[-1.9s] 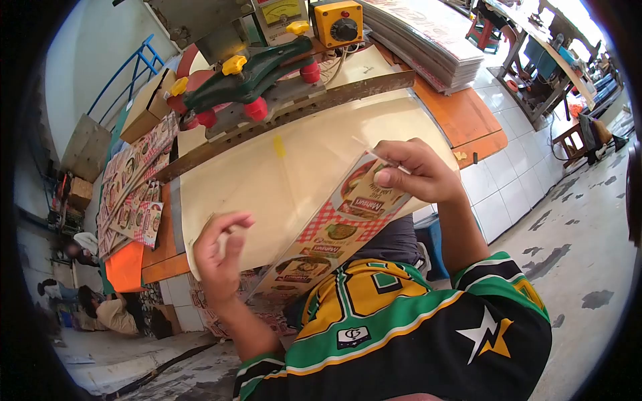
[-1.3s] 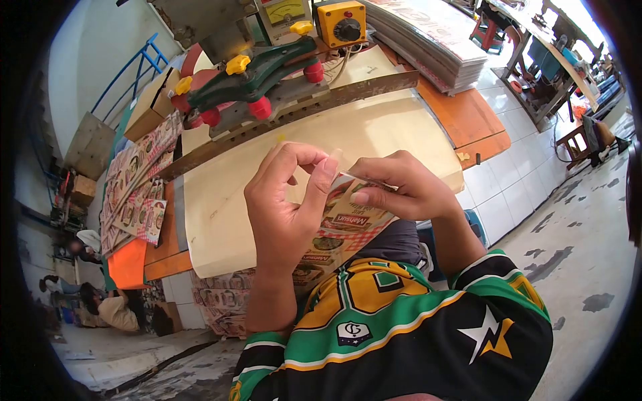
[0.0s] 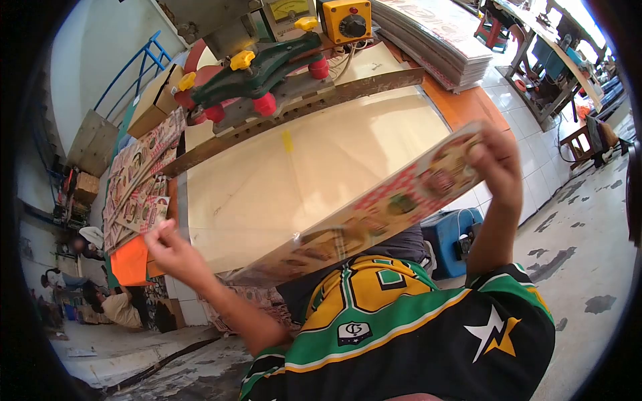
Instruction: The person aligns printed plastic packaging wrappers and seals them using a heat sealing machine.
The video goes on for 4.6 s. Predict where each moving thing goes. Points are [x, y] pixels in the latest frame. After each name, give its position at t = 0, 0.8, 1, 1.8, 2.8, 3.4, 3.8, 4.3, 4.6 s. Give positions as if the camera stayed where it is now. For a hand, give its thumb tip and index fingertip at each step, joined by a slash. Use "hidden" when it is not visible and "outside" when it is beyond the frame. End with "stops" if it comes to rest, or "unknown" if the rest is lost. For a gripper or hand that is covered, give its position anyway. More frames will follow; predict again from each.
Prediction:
long printed plastic wrapper: [361, 223] [459, 148] [456, 134] [382, 161] [203, 221] [133, 150] [137, 160] stops
clear plastic trim strip: [226, 251] [134, 316] hidden hidden hidden hidden hidden hidden hidden
left hand: [160, 223]/[166, 227] [126, 313]/[132, 314] [141, 304]/[146, 302] [255, 295]/[254, 287] [198, 254]/[186, 236] [109, 164]/[119, 163] [123, 158]/[129, 160] [198, 203]/[203, 202] [213, 209]/[219, 209]
right hand: [473, 149]/[460, 133] [560, 114]/[552, 101] [556, 120]/[548, 111] [507, 112]/[497, 102] [384, 172]/[375, 175] [392, 161]/[385, 165] [392, 160]/[385, 164] [442, 110]/[434, 109] [496, 63]/[494, 59]

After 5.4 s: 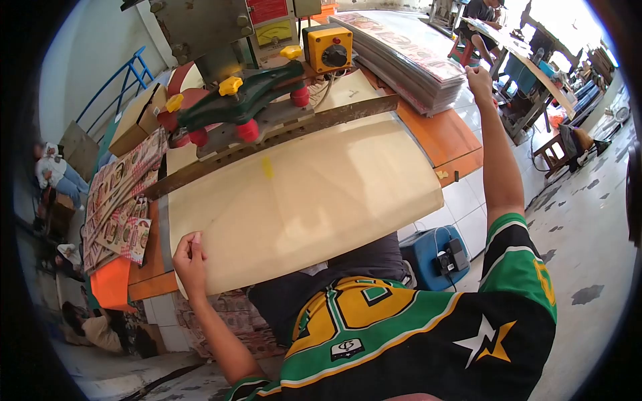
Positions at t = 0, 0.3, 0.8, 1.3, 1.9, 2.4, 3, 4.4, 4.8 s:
long printed plastic wrapper: [403, 44] [406, 41] [401, 44] [431, 61] [452, 73] [409, 136] [302, 198] [288, 182] [288, 183]
left hand: [197, 236]/[202, 236] [197, 237]/[201, 237] [197, 236]/[202, 237] [197, 235]/[201, 236] [197, 236]/[201, 237] [184, 242]/[204, 231] [154, 230]/[163, 222] [151, 232]/[154, 230] [140, 235]/[144, 229]
right hand: [465, 65]/[470, 73] [468, 60]/[467, 66] [468, 70]/[466, 74] [499, 107]/[489, 107] [533, 148]/[526, 136] [523, 158]/[516, 147] [416, 127]/[402, 124] [402, 124]/[394, 127] [404, 122]/[392, 123]

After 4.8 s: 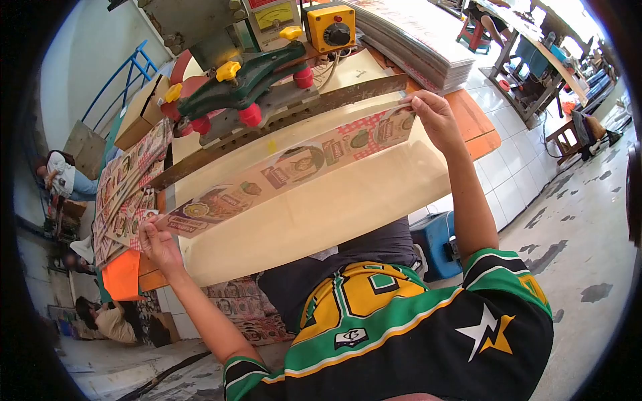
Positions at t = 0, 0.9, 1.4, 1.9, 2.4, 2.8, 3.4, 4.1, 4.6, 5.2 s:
long printed plastic wrapper: [295, 166] [309, 188] [317, 191] [310, 182] [306, 171] [301, 159] [294, 153] stops
left hand: [147, 227]/[152, 221] [166, 231]/[170, 222] [166, 224]/[172, 220] [158, 234]/[162, 222] [190, 230]/[185, 218] [192, 210]/[190, 197] [187, 198]/[187, 188] [188, 195]/[186, 190] stops
right hand: [413, 102]/[401, 103] [427, 118]/[413, 115] [427, 115]/[415, 115] [427, 123]/[423, 126] [416, 135]/[415, 138] [399, 122]/[396, 112] [392, 114]/[389, 111] stops

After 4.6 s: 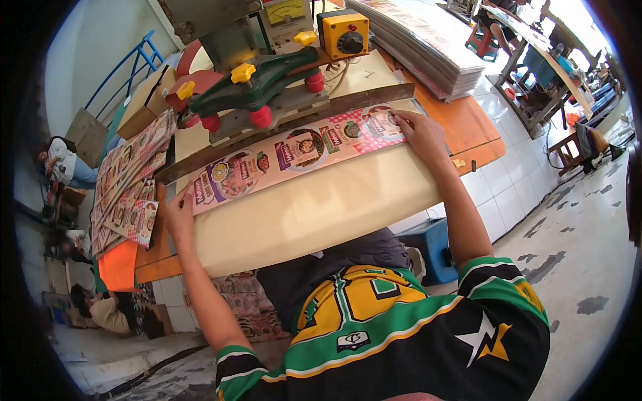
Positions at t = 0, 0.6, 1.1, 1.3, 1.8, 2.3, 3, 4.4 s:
left hand: [190, 187]/[188, 182] [190, 184]/[187, 181] [189, 185]/[188, 182] [189, 186]/[187, 183] [189, 186]/[188, 181] [190, 185]/[187, 183] [190, 185]/[188, 181] [191, 211]/[190, 200]

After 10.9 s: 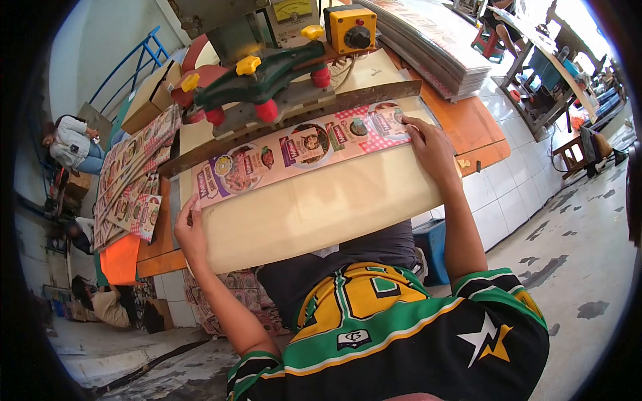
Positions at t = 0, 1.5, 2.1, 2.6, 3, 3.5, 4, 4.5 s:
left hand: [196, 207]/[194, 195] [196, 185]/[194, 172] [197, 186]/[195, 172] [196, 185]/[194, 172] [196, 186]/[195, 172] [195, 185]/[194, 172] [194, 186]/[194, 172] [197, 185]/[191, 182]
right hand: [411, 128]/[407, 120] [400, 113]/[398, 106] stops

